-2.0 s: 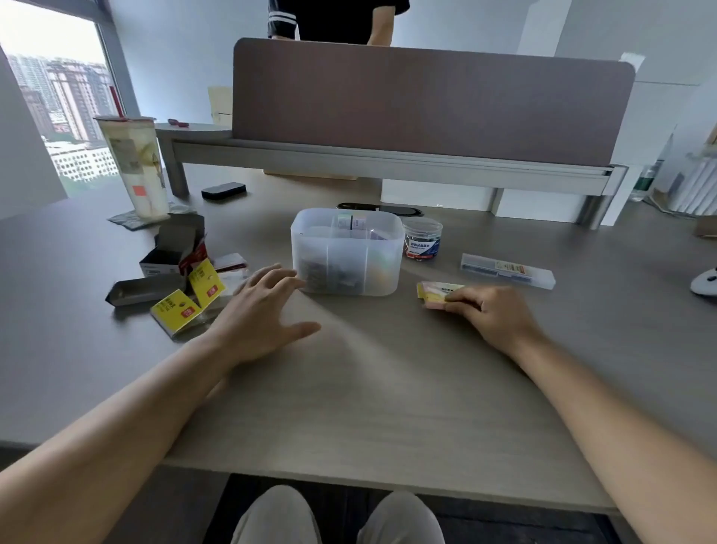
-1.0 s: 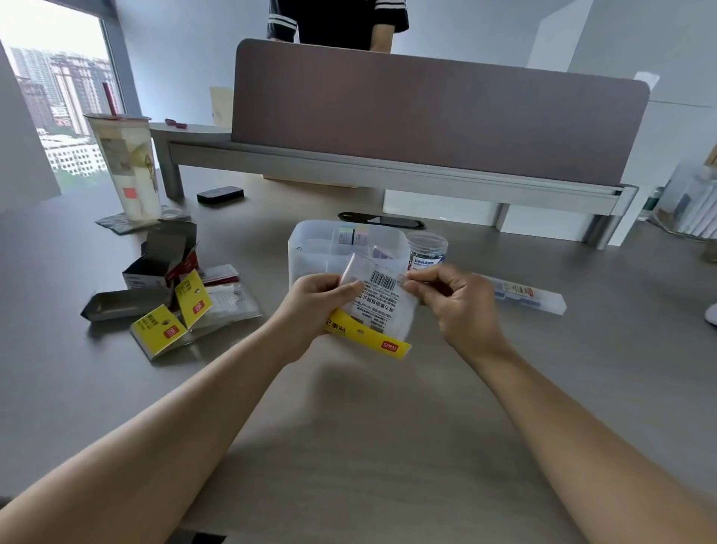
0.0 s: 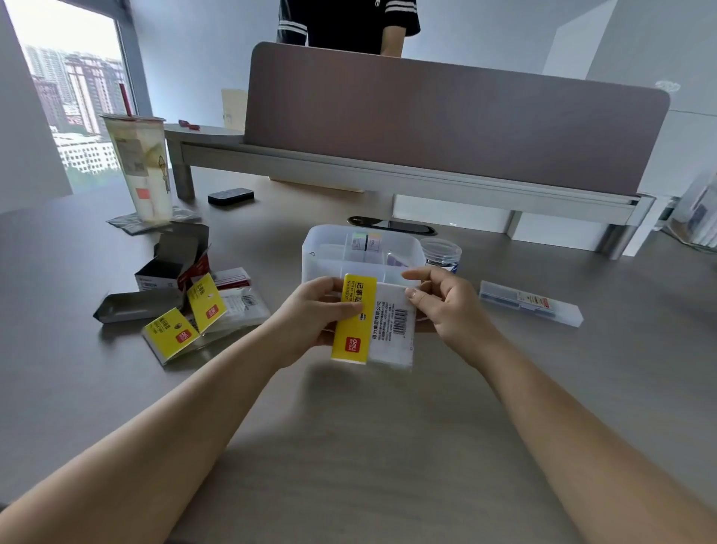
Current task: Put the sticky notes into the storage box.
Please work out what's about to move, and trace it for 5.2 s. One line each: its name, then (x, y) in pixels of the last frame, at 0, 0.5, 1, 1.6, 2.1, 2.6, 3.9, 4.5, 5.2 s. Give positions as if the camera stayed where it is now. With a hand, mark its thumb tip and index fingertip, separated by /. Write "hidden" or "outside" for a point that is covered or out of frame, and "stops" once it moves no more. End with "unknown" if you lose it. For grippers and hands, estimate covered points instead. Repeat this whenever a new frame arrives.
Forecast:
clear sticky note packet with yellow header: (374, 322) (358, 306) (365, 302) (350, 287) (340, 235) (344, 215) (342, 205) (335, 208) (302, 211)
green and pink sticky note pad: hidden hidden hidden hidden hidden hidden hidden (371, 178) (377, 207)
left hand: (363, 303)/(365, 293) (344, 278)/(354, 274) (348, 271)/(352, 262) (329, 259)/(340, 253) (316, 211)/(325, 204) (324, 194)/(330, 189) (320, 187)/(326, 180) (312, 191)/(317, 187) (283, 194)/(288, 192)
right hand: (404, 287)/(396, 279) (411, 285)/(410, 284) (384, 291)/(402, 285) (406, 283)/(426, 257) (400, 224)/(384, 219) (367, 197)/(370, 200) (366, 185)/(365, 198) (375, 181)/(376, 194) (388, 197)/(391, 205)

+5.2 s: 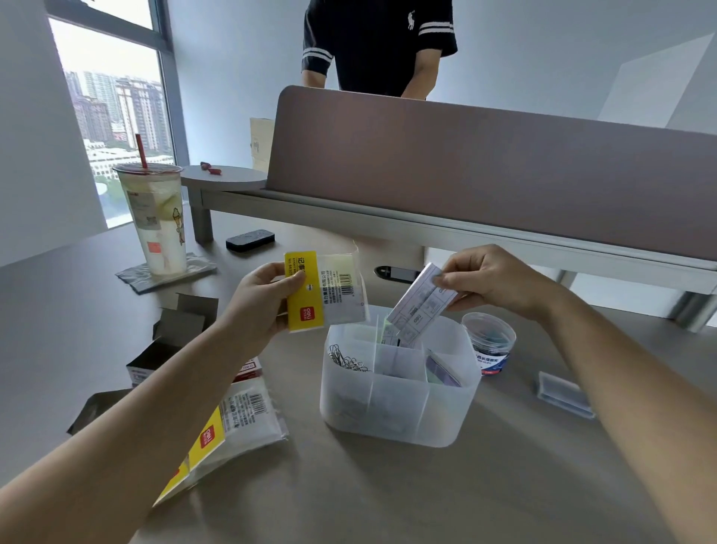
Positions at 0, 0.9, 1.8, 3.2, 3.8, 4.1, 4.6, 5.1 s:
clear sticky note packet with yellow header: (325, 289) (335, 296) (358, 286) (328, 287) (330, 288) (330, 293) (265, 364) (254, 394)
green and pink sticky note pad: (420, 303) (403, 339) (411, 350) stops
yellow sticky note pad: hidden hidden (394, 281) (407, 309) (409, 319) (387, 347) stops
left hand: (303, 270)/(309, 266) (313, 276)/(319, 272) (338, 275)/(341, 266) (306, 275)/(307, 272) (309, 276)/(310, 273) (309, 281)/(310, 276) (237, 348)/(217, 317) (237, 381)/(220, 344)
right hand: (431, 279)/(434, 292) (394, 319)/(405, 311) (383, 292)/(381, 293) (415, 273)/(413, 282) (410, 301)/(413, 301) (395, 336)/(395, 321) (426, 443)/(422, 396) (401, 520)/(403, 453)

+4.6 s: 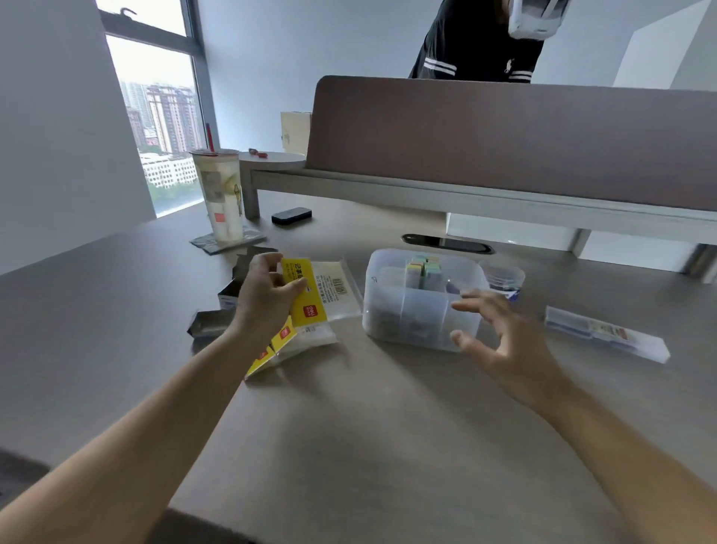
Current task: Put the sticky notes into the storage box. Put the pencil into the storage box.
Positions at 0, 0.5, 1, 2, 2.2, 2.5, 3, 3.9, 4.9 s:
clear sticky note packet with yellow header: (320, 292) (312, 317) (323, 322) stops
translucent hinged pencil case: (605, 333) (605, 333) (605, 333) (523, 363) (466, 368) (441, 345) (438, 349) (456, 365) (444, 349)
left hand: (303, 272)/(285, 253) (301, 300)/(287, 276) (434, 410)/(426, 356) (448, 383)/(434, 325) (450, 374)/(442, 329) (427, 342)/(418, 315) (423, 341)/(416, 324) (422, 370)/(427, 302) (414, 371)/(423, 304)
right hand: (446, 331)/(442, 300) (428, 392)/(429, 354) (532, 357)/(543, 327) (533, 385)/(527, 351) (480, 390)/(476, 362) (448, 363)/(445, 349) (445, 362)/(447, 363) (470, 332)/(480, 341) (438, 374)/(441, 349)

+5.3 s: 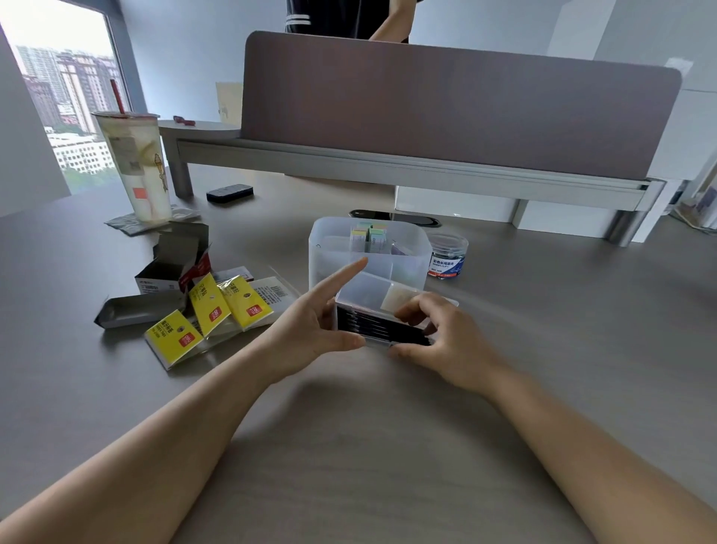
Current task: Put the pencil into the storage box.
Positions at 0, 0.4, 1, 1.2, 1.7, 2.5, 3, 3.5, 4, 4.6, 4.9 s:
translucent hinged pencil case: (388, 313) (387, 311) (384, 310) (384, 308) (384, 309) (384, 316) (345, 268) (268, 245) (234, 243) (222, 242) (239, 267)
bunch of black pencils: (382, 329) (381, 330) (381, 330) (382, 328) (383, 326) (385, 314) (367, 212) (363, 145) (341, 200) (322, 225) (322, 225)
left hand: (363, 337)/(369, 254) (359, 342)/(363, 261) (354, 342)/(361, 262) (353, 344)/(361, 259) (346, 344)/(361, 263) (344, 343)/(359, 262) (297, 299)/(306, 215) (220, 264)/(219, 202) (199, 275)/(197, 213) (210, 276)/(180, 198) (242, 301)/(192, 221)
right hand: (384, 343)/(390, 316) (386, 347)/(389, 323) (387, 344)/(384, 323) (383, 344)/(383, 327) (385, 348)/(389, 332) (385, 345)/(398, 336) (347, 222)/(361, 251) (331, 149)/(338, 170) (317, 221)/(321, 224) (314, 236)/(330, 200) (346, 275)/(356, 229)

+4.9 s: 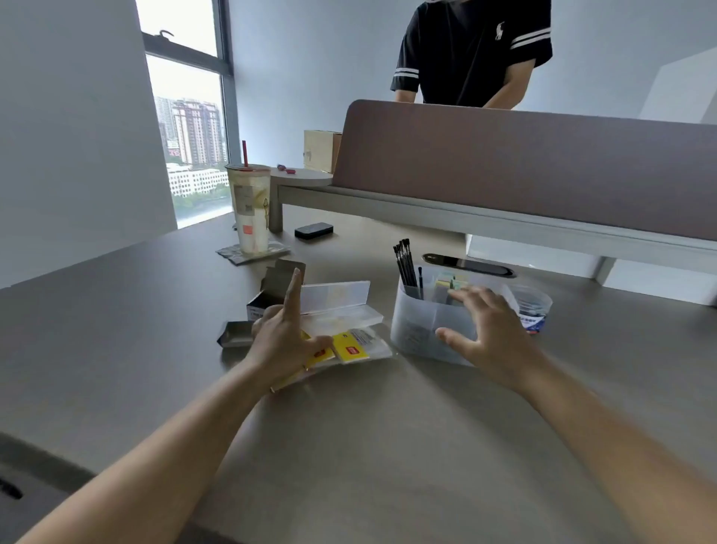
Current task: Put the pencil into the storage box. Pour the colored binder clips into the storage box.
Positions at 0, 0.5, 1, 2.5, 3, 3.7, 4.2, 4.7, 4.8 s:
clear round jar with label: (530, 311) (530, 311) (530, 311) (454, 372) (462, 371) (446, 374) (430, 362) (442, 338) (454, 329)
clear round jar lid: (531, 297) (531, 297) (531, 297) (469, 355) (478, 349) (476, 368) (508, 383) (501, 406) (501, 406)
bunch of colored binder clips: (529, 319) (529, 319) (529, 319) (454, 384) (464, 381) (451, 383) (446, 367) (454, 348) (469, 333)
left hand: (333, 337)/(302, 263) (419, 417)/(414, 361) (453, 419)/(435, 362) (485, 419)/(458, 360) (477, 420)/(463, 356) (462, 415)/(449, 356) (438, 403)/(426, 343) (440, 363)/(448, 328) (461, 360)/(464, 315)
right hand: (433, 325)/(443, 281) (503, 414)/(504, 380) (510, 328)/(534, 290) (453, 367)/(462, 340) (466, 372)/(462, 325) (467, 380)/(465, 327) (487, 405)/(485, 347) (495, 340)/(491, 325) (495, 322)/(482, 315)

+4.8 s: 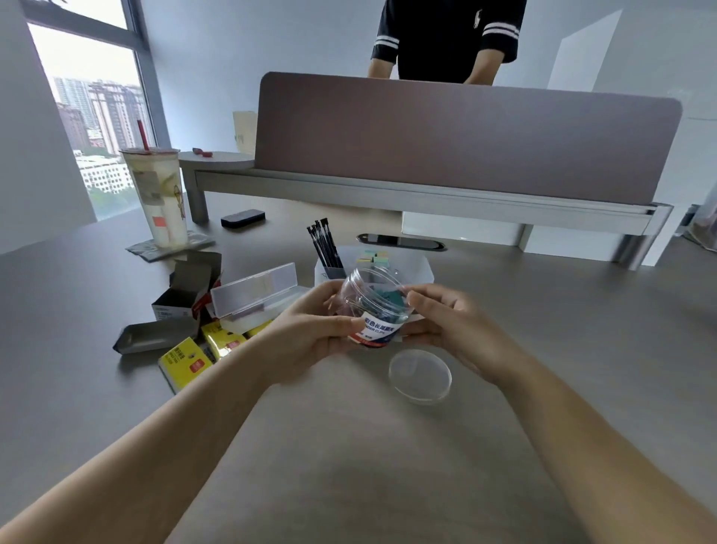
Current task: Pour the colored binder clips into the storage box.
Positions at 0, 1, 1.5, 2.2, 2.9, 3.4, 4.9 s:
clear round jar with label: (373, 306) (403, 230) (404, 235) (403, 234) (400, 232) (403, 232) (395, 227)
bunch of colored binder clips: (378, 308) (408, 229) (409, 237) (408, 238) (407, 237) (406, 236) (404, 271)
left hand: (369, 336)/(374, 291) (404, 209)/(394, 203) (406, 227)/(395, 198) (406, 236)/(398, 197) (401, 245)/(396, 200) (400, 252)/(398, 202) (398, 246)/(389, 196)
right hand: (401, 295)/(391, 289) (425, 223)/(420, 214) (426, 223)/(419, 221) (418, 268)/(418, 250) (417, 274)/(420, 231) (416, 273)/(422, 233) (414, 252)/(416, 246)

